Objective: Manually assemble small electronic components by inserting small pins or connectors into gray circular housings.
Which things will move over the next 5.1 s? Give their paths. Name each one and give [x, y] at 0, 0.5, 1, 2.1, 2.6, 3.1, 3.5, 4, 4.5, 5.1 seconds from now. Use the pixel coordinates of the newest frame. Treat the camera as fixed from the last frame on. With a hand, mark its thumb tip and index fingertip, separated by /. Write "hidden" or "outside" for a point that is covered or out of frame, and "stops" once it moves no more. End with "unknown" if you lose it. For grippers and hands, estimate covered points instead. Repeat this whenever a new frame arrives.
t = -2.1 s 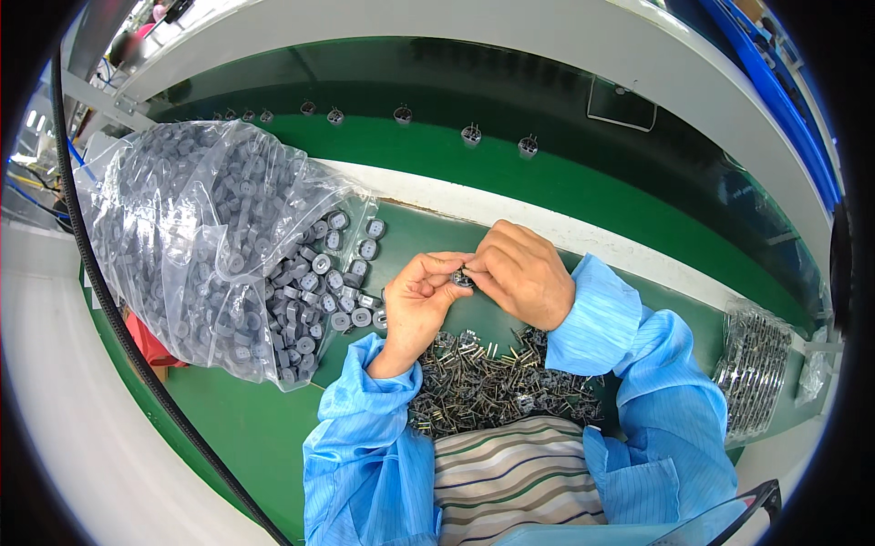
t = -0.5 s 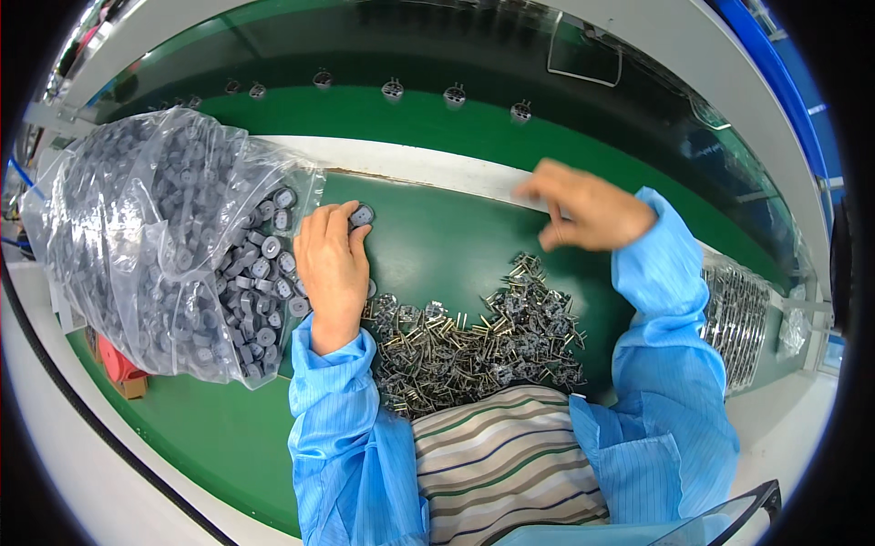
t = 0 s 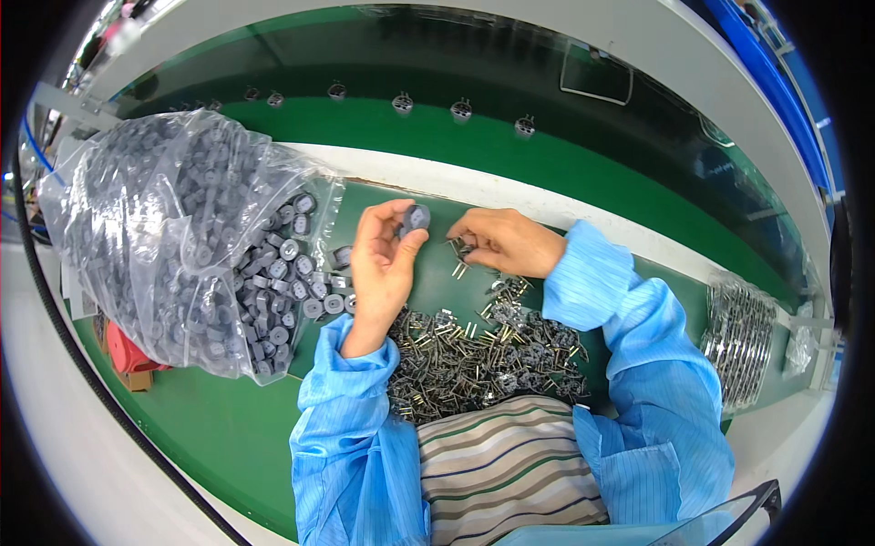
gray round housing: [417, 218] [434, 236] [431, 238] [533, 126] [515, 126] stops
gray round housing: [406, 231] [407, 246] [398, 246] [366, 226] [385, 237] [386, 230] [412, 252] [413, 258] [409, 260] [406, 261]
metal pin connector: [461, 247] [465, 227] [445, 232] hidden hidden hidden hidden hidden hidden hidden
left hand: [425, 232]/[409, 203] [438, 250]/[431, 223] [443, 252]/[432, 224] [403, 230]/[395, 196] [421, 240]/[408, 211] [420, 239]/[410, 202] [448, 256]/[437, 231] stops
right hand: [474, 262]/[455, 235] [478, 239]/[478, 226] [447, 232]/[454, 224] [530, 130]/[528, 118] [458, 235]/[456, 227] [460, 240]/[455, 233] [441, 248]/[452, 235] [444, 252]/[456, 243] [446, 249]/[457, 242] [445, 246]/[454, 236]

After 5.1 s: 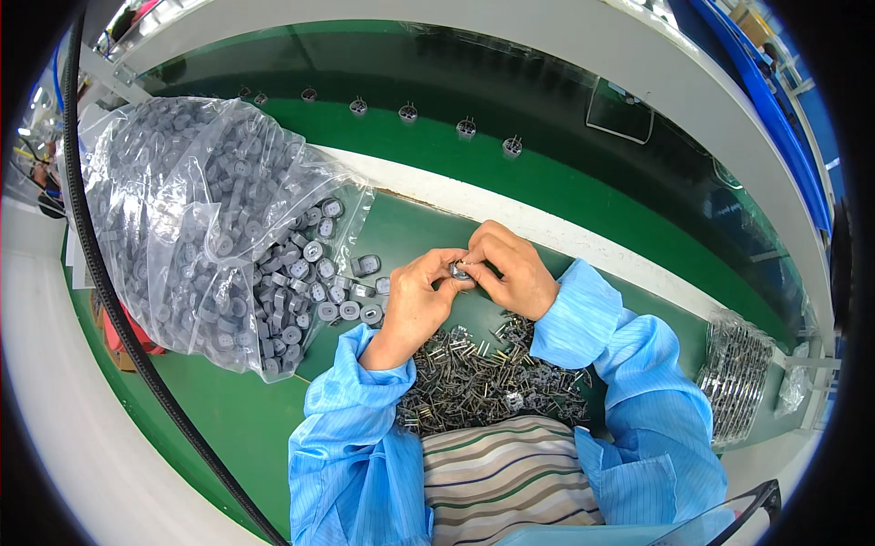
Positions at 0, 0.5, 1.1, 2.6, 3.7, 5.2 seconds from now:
gray round housing: [459, 272] [554, 164] [468, 127] stops
gray round housing: hidden hidden [432, 244] [509, 204] [535, 147] [535, 147]
gray round housing: hidden hidden hidden [432, 253] [431, 245] [464, 266]
metal pin connector: hidden [503, 294] [503, 294] [503, 294] [475, 247] [466, 265]
left hand: [466, 278]/[464, 254] [390, 265]/[369, 230] [424, 251]/[420, 228] [446, 260]/[441, 232] [440, 252]/[440, 224] [462, 276]/[456, 245]
right hand: [466, 265]/[476, 256] [558, 162]/[557, 154] [461, 302]/[465, 288] [510, 205]/[503, 198] [478, 256]/[483, 243] [475, 264]/[488, 254]

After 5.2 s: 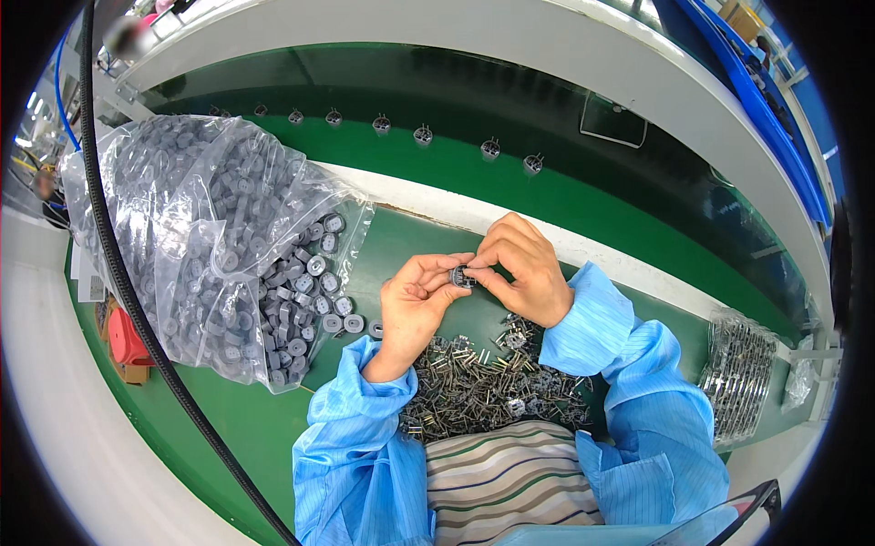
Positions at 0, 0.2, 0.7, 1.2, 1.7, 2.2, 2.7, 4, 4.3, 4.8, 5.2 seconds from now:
gray round housing: [461, 277] [460, 279] [465, 284] [465, 285] [569, 174] [532, 157] stops
gray round housing: hidden hidden hidden hidden hidden [442, 238] [434, 230] [467, 268] [467, 277] [466, 286] [472, 292]
gray round housing: hidden hidden hidden hidden hidden hidden [419, 253] [449, 283] hidden hidden hidden
metal pin connector: hidden hidden hidden hidden hidden [491, 331] [480, 270] [471, 279] [469, 272] [468, 283] [472, 289]
left hand: [461, 287]/[454, 257] [462, 289]/[458, 265] [463, 291]/[461, 271] [465, 287]/[457, 261] [353, 246]/[346, 211] [431, 286]/[450, 255] [427, 263]/[427, 247] [443, 259]/[461, 258] [459, 268]/[468, 272] [462, 268]/[471, 277] [466, 274]/[459, 278]
right hand: [473, 275]/[485, 264] [475, 277]/[485, 265] [474, 282]/[485, 271] [474, 272]/[475, 260] [573, 173]/[578, 161] [486, 329]/[490, 320] [488, 263]/[493, 261] [484, 274]/[483, 266] [480, 277]/[481, 269] [481, 282]/[480, 273] [480, 289]/[481, 278]

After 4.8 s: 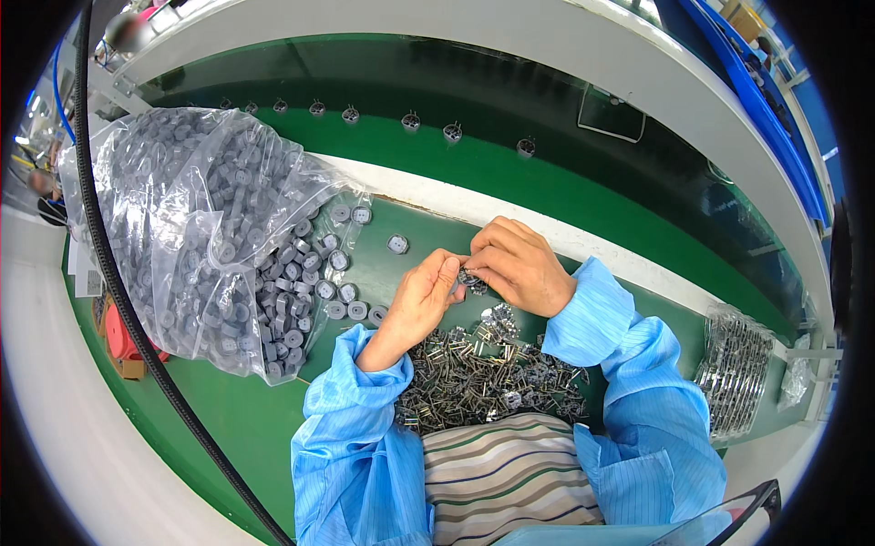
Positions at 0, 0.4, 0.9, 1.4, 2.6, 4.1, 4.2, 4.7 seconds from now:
gray round housing: [463, 274] [469, 279] [537, 182] [504, 154] stops
gray round housing: hidden hidden hidden [419, 252] [450, 267] [502, 217] [543, 176] [551, 169]
left hand: [459, 260]/[468, 268] [463, 265]/[456, 269] [427, 249]/[421, 249] [418, 248]/[427, 230] [457, 277]/[462, 245] [437, 260]/[432, 230] [403, 254]/[396, 225] [419, 253]/[402, 233]
right hand: [478, 273]/[477, 264] [477, 280]/[478, 269] [536, 184]/[533, 177] [476, 298]/[470, 283] [471, 275]/[475, 267] [505, 223]/[504, 212] [549, 174]/[549, 165] [467, 322]/[456, 296]

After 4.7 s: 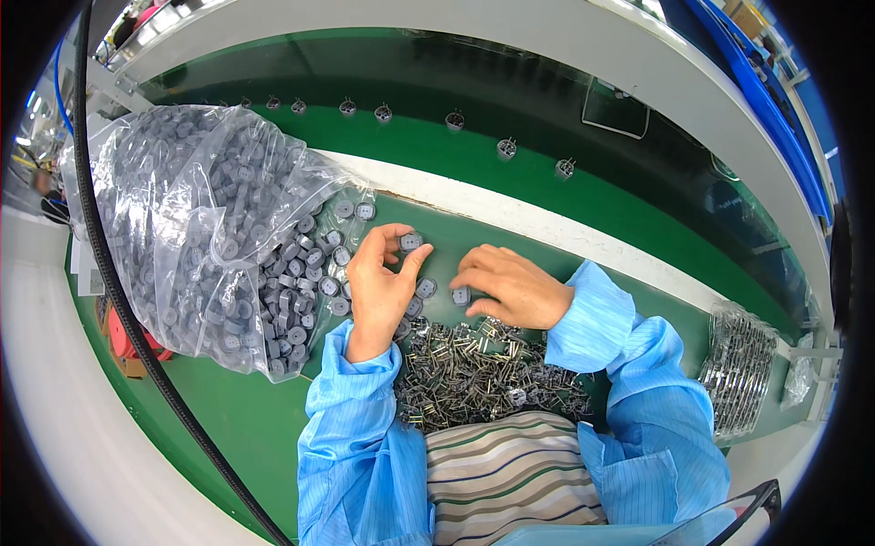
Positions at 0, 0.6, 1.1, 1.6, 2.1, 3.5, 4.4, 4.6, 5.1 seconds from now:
gray round housing: [410, 242] [439, 252] [441, 255] [451, 261] [448, 256] [464, 275] stops
metal pin connector: hidden [490, 249] [494, 256] [498, 265] [502, 274] [466, 273] stops
left hand: [424, 249]/[407, 229] [446, 265]/[441, 238] [451, 267]/[445, 240] [465, 277]/[455, 249] [457, 268]/[456, 243] [462, 280]/[463, 244] stops
right hand: [472, 319]/[461, 293] [494, 243]/[494, 239] [499, 251]/[499, 236] [498, 286]/[498, 270] [507, 280]/[509, 264] [479, 271]/[485, 262] [481, 273]/[486, 267] [480, 270]/[487, 265] [470, 267]/[475, 252]

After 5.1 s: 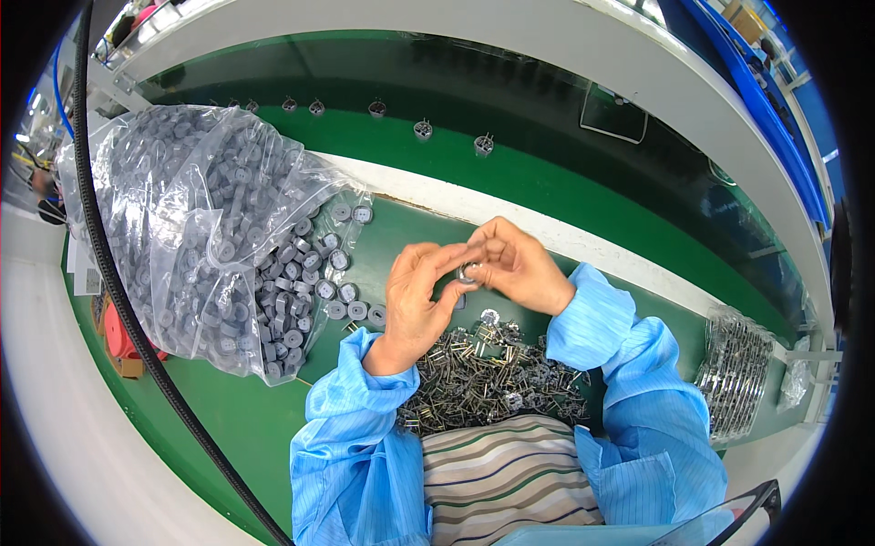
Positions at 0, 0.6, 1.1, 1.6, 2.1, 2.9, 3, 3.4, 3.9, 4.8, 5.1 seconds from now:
gray round housing: [468, 273] [557, 164] stops
gray round housing: [362, 214] hidden hidden [439, 250] [466, 265] [493, 251] [514, 206] [555, 171] stops
gray round housing: [340, 213] hidden hidden [420, 253] [445, 267] [445, 270] [416, 260] [422, 244] [424, 245] [463, 277] [466, 273]
metal pin connector: [488, 254] [488, 254] [486, 258] [484, 261] [468, 262] [491, 247] hidden hidden hidden hidden hidden
metal pin connector: hidden hidden hidden hidden hidden [492, 316] [492, 316] [492, 316] [488, 262] [464, 274] [467, 269]
left hand: [464, 280]/[462, 245] [381, 247]/[375, 222] [388, 248]/[386, 223] [436, 267]/[427, 236] [467, 276]/[459, 255] [467, 273]/[463, 256] [443, 255]/[442, 245] [417, 238]/[438, 228] [430, 243]/[440, 223] [469, 280]/[461, 254] [470, 282]/[462, 257]
right hand: [470, 270]/[475, 255] [521, 216]/[516, 199] [494, 269]/[488, 260] [484, 260]/[489, 251] [475, 260]/[480, 250] [490, 247]/[484, 238] [516, 206]/[514, 198] [530, 228]/[531, 220] [495, 270]/[499, 261] [471, 273]/[476, 267] [476, 269]/[485, 261]

